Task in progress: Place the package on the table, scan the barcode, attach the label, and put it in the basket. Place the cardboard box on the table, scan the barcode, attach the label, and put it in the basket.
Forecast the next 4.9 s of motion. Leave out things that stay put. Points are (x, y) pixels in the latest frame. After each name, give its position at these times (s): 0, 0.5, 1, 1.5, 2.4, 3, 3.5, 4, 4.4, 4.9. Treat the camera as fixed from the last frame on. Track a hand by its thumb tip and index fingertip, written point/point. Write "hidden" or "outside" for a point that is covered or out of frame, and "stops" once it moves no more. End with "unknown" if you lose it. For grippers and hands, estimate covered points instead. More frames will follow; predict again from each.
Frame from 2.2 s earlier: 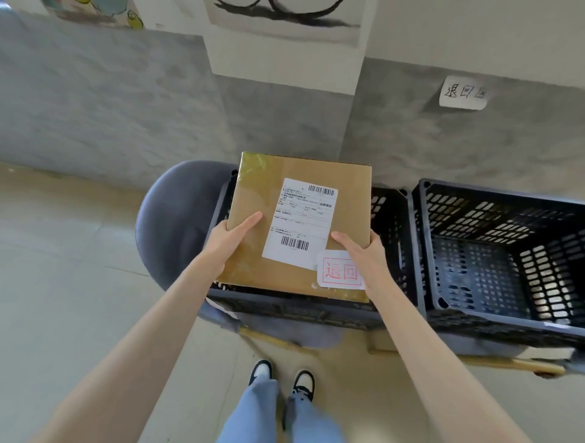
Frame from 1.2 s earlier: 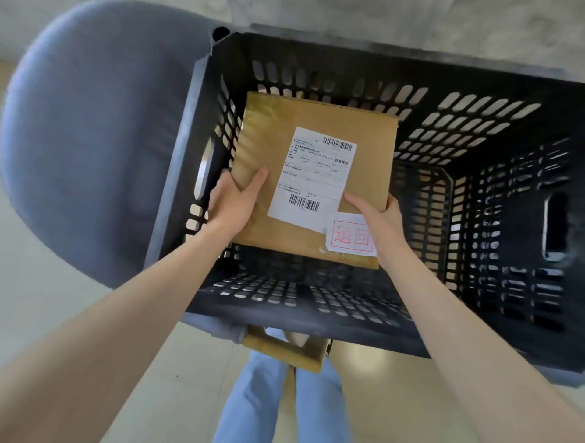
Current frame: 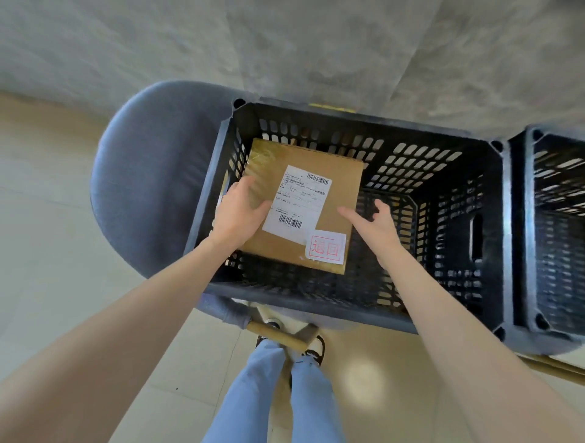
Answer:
left hand: (269, 199)/(254, 174) (402, 89)/(390, 36) unknown
right hand: (339, 205)/(378, 197) (503, 146)/(562, 88) unknown

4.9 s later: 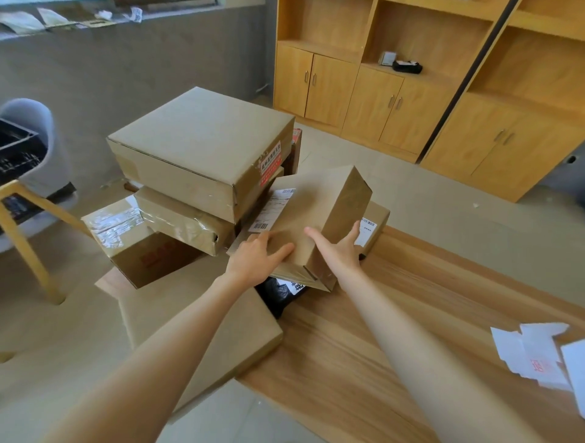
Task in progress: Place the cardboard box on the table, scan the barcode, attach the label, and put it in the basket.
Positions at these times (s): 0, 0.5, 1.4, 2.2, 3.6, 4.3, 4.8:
flat cardboard box with shipping label: (303, 224) (311, 222) (444, 262) (434, 343) stops
black handheld barcode scanner: outside outside outside outside outside outside (479, 391)
left hand: (292, 244)/(273, 233) (286, 234)/(260, 227) (408, 253)/(381, 239) (408, 338)/(380, 318) (399, 368)/(367, 336) stops
right hand: (306, 227)/(358, 220) (322, 226)/(365, 221) (511, 301)/(502, 286) (473, 375)/(482, 366) outside (536, 440)/(523, 432) (461, 397)/(448, 377)

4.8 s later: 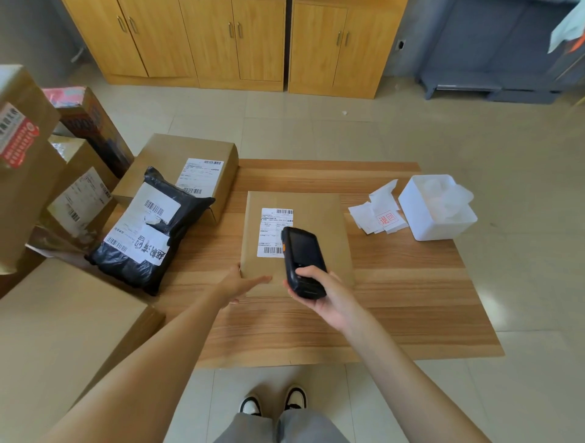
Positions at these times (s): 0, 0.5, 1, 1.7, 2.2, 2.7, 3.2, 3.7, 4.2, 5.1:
black handheld barcode scanner: (303, 262) (281, 288) (283, 298) (368, 266) (387, 303) (385, 310) (387, 313) (390, 308) stops
left hand: (271, 277)/(247, 268) (267, 276)/(246, 267) (267, 276)/(244, 268) (271, 275)/(248, 268) (271, 275)/(246, 269) (271, 276)/(247, 271) (271, 276)/(245, 271) (271, 249)/(243, 231) (317, 232)/(298, 211) (395, 221)/(373, 208)
right hand: (292, 274)/(293, 264) (268, 304)/(277, 289) (267, 316)/(278, 295) (351, 276)/(371, 267) (370, 313)/(391, 304) (370, 330)/(396, 312) (372, 333)/(400, 316) (358, 269)/(380, 246) (386, 254)/(407, 234) (388, 228)/(397, 215)

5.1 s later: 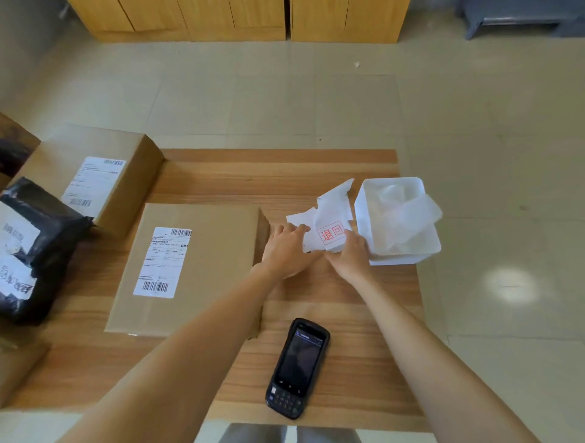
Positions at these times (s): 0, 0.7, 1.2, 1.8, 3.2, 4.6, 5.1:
white sticker with red characters: (331, 233) (323, 239) (310, 222) (286, 227) (305, 231) (287, 233) (281, 230)
left hand: (324, 248)/(305, 224) (314, 248)/(303, 227) (305, 203)/(309, 180) (289, 196)/(290, 181) (300, 207)/(292, 204) (289, 201)/(295, 202) (293, 204)/(298, 205)
right hand: (324, 249)/(344, 230) (335, 240)/(349, 213) (331, 217)/(322, 180) (288, 191)/(291, 193) (297, 203)/(302, 204) (294, 214)/(295, 212) (297, 209)/(299, 210)

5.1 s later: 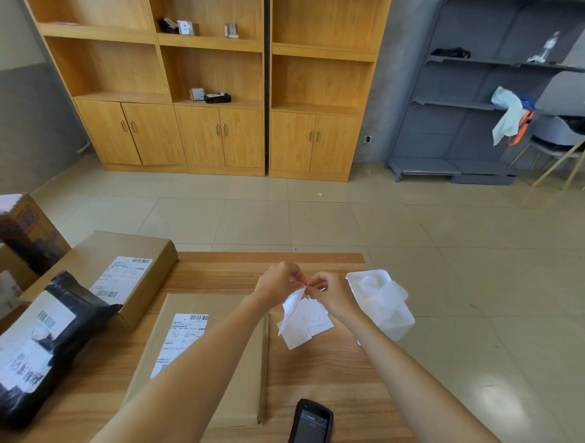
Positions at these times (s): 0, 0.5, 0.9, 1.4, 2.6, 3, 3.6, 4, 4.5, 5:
white sticker with red characters: (292, 306) (298, 291) (294, 278) (290, 273) (292, 265) (287, 258) (283, 236) (314, 253) (339, 264) (329, 271)
translucent sticker backing paper: hidden (305, 302) (304, 292) (308, 280) (310, 281) (309, 283) (315, 295) (368, 281) (396, 276) (390, 295)
left hand: (300, 285)/(304, 286) (290, 279)/(290, 280) (281, 276)/(282, 277) (271, 268)/(270, 268) (275, 250)/(275, 251) (275, 238)/(275, 239) (260, 239)/(260, 241) (291, 253)/(290, 255) (317, 261)/(317, 263) (309, 271)/(309, 271)
right hand: (304, 289)/(306, 288) (313, 288)/(314, 289) (316, 287)/(317, 289) (318, 286)/(320, 288) (321, 286)/(322, 288) (323, 287)/(324, 288) (332, 292)/(331, 292) (384, 281)/(384, 283) (415, 288)/(410, 285) (397, 307)/(389, 312)

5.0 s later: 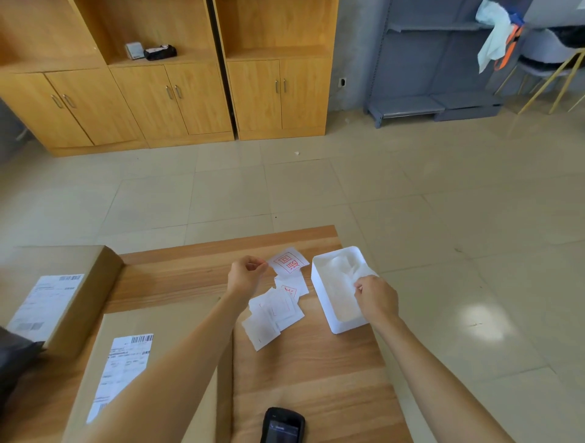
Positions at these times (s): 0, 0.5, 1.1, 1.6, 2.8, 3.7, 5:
white sticker with red characters: (288, 262) (277, 260) (253, 293) (193, 377) (173, 408) stops
translucent sticker backing paper: (362, 275) (343, 276) (358, 282) stops
left hand: (265, 265)/(264, 266) (257, 266)/(256, 267) (223, 292)/(222, 292) (182, 348)/(187, 346) (147, 395)/(155, 380) (156, 390)/(161, 368) (147, 425)/(148, 395)
right hand: (368, 291)/(360, 298) (346, 273)/(351, 270) (284, 267)/(280, 259) (201, 346)/(201, 345) (193, 397)/(192, 397) (195, 395)/(211, 383) (181, 422)/(201, 370)

